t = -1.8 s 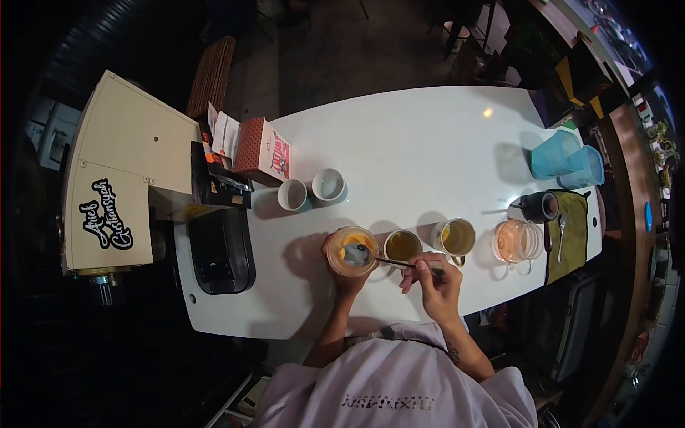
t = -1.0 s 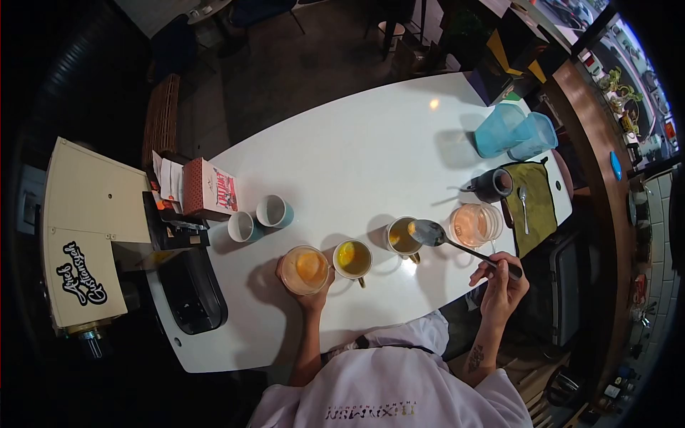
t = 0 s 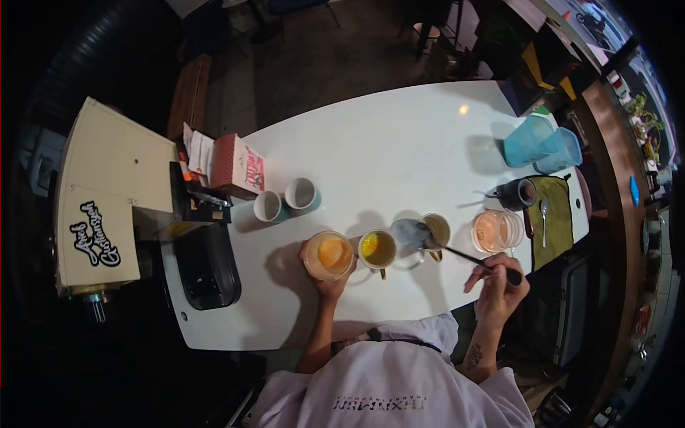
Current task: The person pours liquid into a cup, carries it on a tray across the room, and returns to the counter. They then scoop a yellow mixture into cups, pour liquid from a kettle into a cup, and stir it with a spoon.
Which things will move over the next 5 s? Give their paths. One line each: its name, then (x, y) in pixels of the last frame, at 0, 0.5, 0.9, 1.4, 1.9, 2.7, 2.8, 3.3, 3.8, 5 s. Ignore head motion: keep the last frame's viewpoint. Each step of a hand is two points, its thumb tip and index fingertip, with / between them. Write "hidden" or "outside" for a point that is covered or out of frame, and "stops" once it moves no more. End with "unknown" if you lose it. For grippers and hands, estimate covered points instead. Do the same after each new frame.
clear plastic tub of yellow mixture: (329, 256) (330, 255) (331, 255) (328, 254) (345, 213) (425, 163) stops
large metal spoon: (455, 253) (351, 268) (349, 267) (350, 263) (375, 221) (449, 174) stops
black gooseneck kettle: (515, 195) (515, 195) (515, 195) (515, 195) (515, 195) (515, 195) (515, 195) (516, 194) (534, 196) (506, 244)
white mug with gold handle: (435, 231) (435, 231) (435, 231) (435, 231) (435, 231) (435, 231) (435, 231) (435, 231) (435, 231) (441, 267)
left hand: (356, 260)/(315, 241) (357, 258)/(314, 240) (356, 268)/(316, 239) (352, 270)/(313, 231) (368, 231)/(327, 177) (438, 187)/(424, 140) (442, 186)/(427, 139) (419, 228)/(415, 178) (432, 258)/(425, 212) (446, 288)/(435, 247)
right hand: (496, 264)/(485, 261) (370, 275)/(369, 273) (361, 275)/(361, 268) (364, 271)/(361, 257) (454, 253)/(451, 243) (483, 248)/(482, 243) (506, 245)/(507, 240) (523, 218)/(537, 191) (538, 219)/(554, 194) (510, 283)/(514, 250)

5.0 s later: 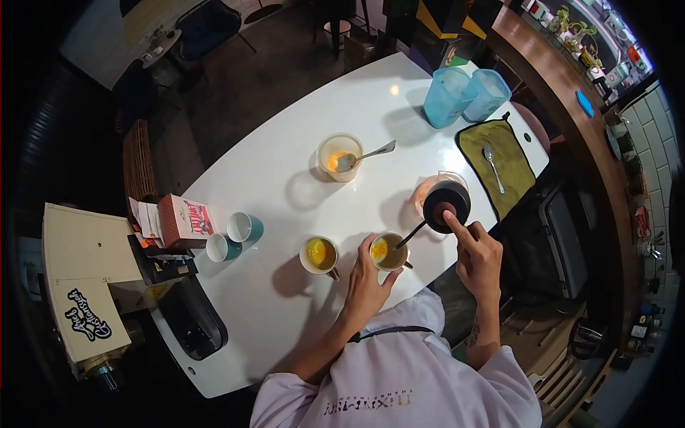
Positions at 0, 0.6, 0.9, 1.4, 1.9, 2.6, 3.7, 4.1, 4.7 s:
left hand: (400, 270)/(372, 235) (407, 266)/(383, 230) stops
right hand: (463, 245)/(447, 211) (462, 242)/(446, 212) (461, 248)/(441, 217) (466, 246)/(447, 218) (464, 244)/(444, 213) (462, 243)/(440, 215) (459, 246)/(435, 221) (465, 243)/(442, 214) (459, 243)/(434, 220)

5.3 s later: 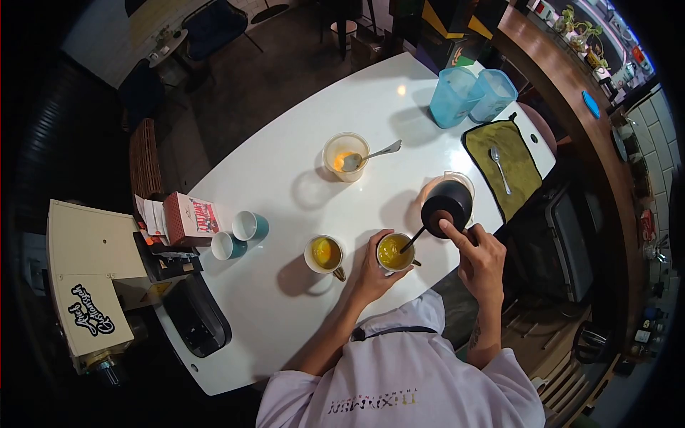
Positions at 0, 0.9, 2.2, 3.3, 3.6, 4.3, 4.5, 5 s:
black gooseneck kettle: (446, 209) (445, 209) (401, 187) stops
white mug with gold handle: (395, 251) (395, 252) (384, 260) (386, 255) stops
small metal teaspoon: (499, 168) (499, 168) (499, 168) (500, 169) (515, 168) (397, 255) (387, 256) (389, 256)
left hand: (410, 267)/(389, 229) (410, 267)/(389, 231) (400, 275)/(376, 240) (402, 270)/(380, 232) stops
right hand: (465, 245)/(441, 221) (465, 248)/(444, 215) (411, 214)/(412, 175) (503, 184)/(505, 185) (520, 186)/(516, 194) (410, 271)/(406, 262) (398, 271)/(391, 261) (402, 264)/(399, 258)

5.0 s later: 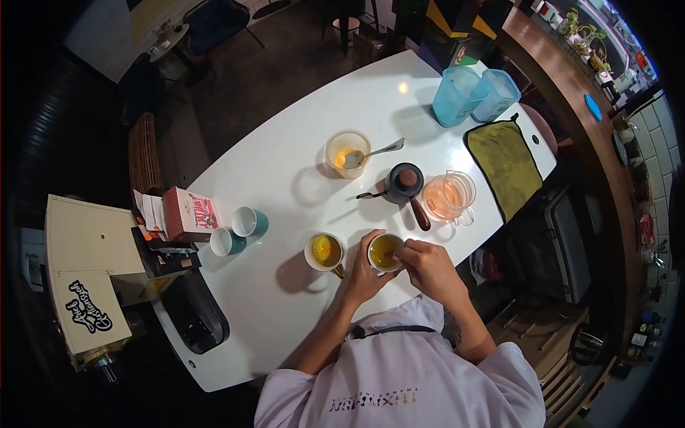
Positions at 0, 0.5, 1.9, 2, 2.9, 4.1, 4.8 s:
right hand: (403, 262)/(399, 256) (402, 257)/(395, 248) (396, 270)/(388, 258) (396, 261)/(387, 250) (399, 271)/(391, 262) stops

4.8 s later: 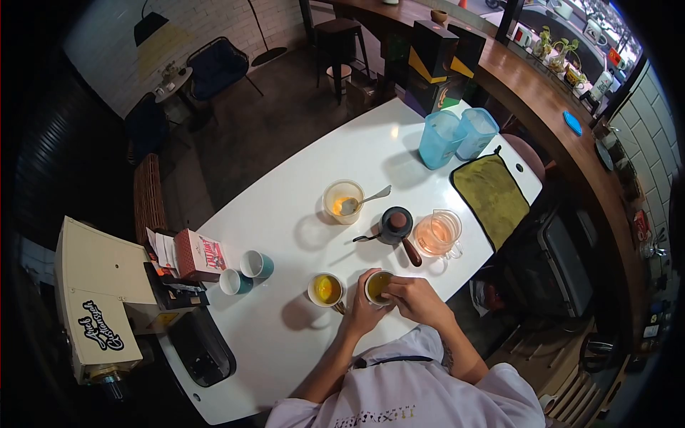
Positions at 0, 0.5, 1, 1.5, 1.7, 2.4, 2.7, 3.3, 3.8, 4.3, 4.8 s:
right hand: (390, 300)/(388, 294) (395, 288)/(393, 283) (386, 292)/(382, 286) (390, 297)/(385, 292) (393, 290)/(388, 283) (393, 285)/(392, 281) (395, 299)/(389, 293) (392, 297)/(387, 291) (393, 293)/(392, 289) (402, 291)/(392, 282) (394, 293)/(387, 284)

